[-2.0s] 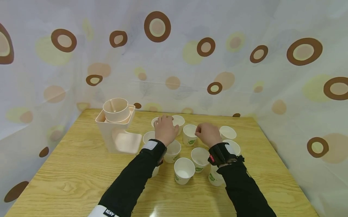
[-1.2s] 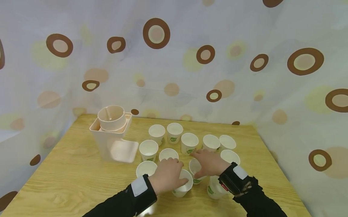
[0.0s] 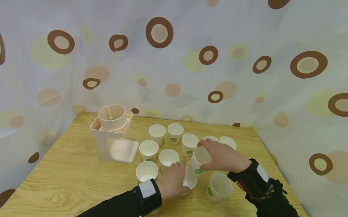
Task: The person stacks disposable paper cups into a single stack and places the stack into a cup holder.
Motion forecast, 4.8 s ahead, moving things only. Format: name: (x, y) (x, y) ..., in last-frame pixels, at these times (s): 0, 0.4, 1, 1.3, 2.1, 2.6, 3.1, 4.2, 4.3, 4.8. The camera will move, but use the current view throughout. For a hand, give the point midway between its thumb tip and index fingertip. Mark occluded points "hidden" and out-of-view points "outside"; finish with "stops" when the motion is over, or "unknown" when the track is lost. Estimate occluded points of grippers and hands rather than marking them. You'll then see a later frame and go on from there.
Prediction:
white paper cup with green logo: (200, 161) (194, 168) (190, 173) (188, 176) (187, 178) (190, 179) (191, 178) (195, 177) stops
white paper cup with green logo: (219, 187) (219, 187) (219, 187) (219, 187) (219, 187) (219, 187) (219, 187) (216, 180) (216, 175) (210, 163)
right hand: (202, 155) (195, 162) (191, 169) (188, 173) (188, 173) (195, 175) (214, 178) (219, 173) (219, 169) (213, 157)

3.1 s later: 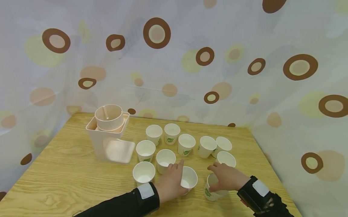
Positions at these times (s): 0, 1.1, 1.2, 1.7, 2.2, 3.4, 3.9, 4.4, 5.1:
white paper cup with green logo: (214, 187) (214, 179) (214, 175) (207, 164) (196, 169) (190, 173) stops
right hand: (211, 177) (215, 173) (215, 169) (210, 156) (201, 163) (193, 170) (191, 171) (191, 171) (191, 173)

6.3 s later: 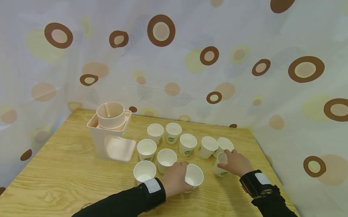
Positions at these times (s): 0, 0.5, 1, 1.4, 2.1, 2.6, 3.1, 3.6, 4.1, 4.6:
white paper cup with green logo: (221, 165) (217, 164) (213, 162) (211, 159) (198, 165) (193, 168) (192, 170) stops
right hand: (224, 157) (218, 157) (214, 153) (213, 150) (201, 157) (198, 161) (197, 167) (199, 171) (196, 173) (196, 174)

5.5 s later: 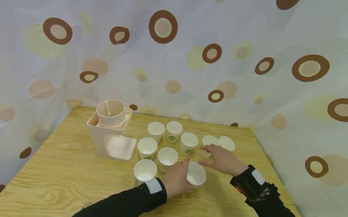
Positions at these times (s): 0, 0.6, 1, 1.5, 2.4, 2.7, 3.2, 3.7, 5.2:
white paper cup with green logo: (226, 145) (226, 145) (220, 147) (221, 146) (222, 161) (215, 160) (206, 154) (199, 160) (195, 171)
right hand: (203, 155) (224, 140) (225, 141) (227, 142) (227, 156) (220, 157) (214, 151) (207, 158) (201, 171)

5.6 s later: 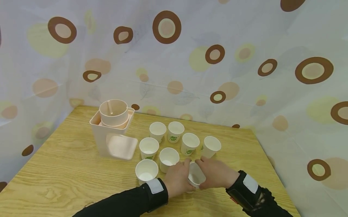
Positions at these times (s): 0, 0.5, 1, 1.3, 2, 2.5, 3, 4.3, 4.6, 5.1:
white paper cup with green logo: (211, 146) (211, 146) (211, 146) (211, 146) (208, 146) (213, 150) (213, 154) (200, 171) (198, 172) (197, 173)
right hand: (201, 173) (200, 174) (208, 146) (212, 139) (211, 141) (214, 144) (210, 147) (200, 167) (199, 170) (198, 171)

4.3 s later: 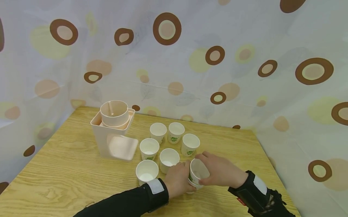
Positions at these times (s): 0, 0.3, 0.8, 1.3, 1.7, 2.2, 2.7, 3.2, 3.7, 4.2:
white paper cup with green logo: (194, 189) (194, 189) (193, 189) (193, 189) (196, 186) (196, 184) stops
white paper cup with green logo: (190, 145) (190, 145) (190, 145) (190, 145) (190, 145) (190, 145) (189, 146) (202, 147) (210, 148) (205, 163)
right hand: (200, 168) (199, 170) (198, 171) (196, 172) (198, 155) (196, 139) (195, 141) (206, 142) (213, 144) (208, 156)

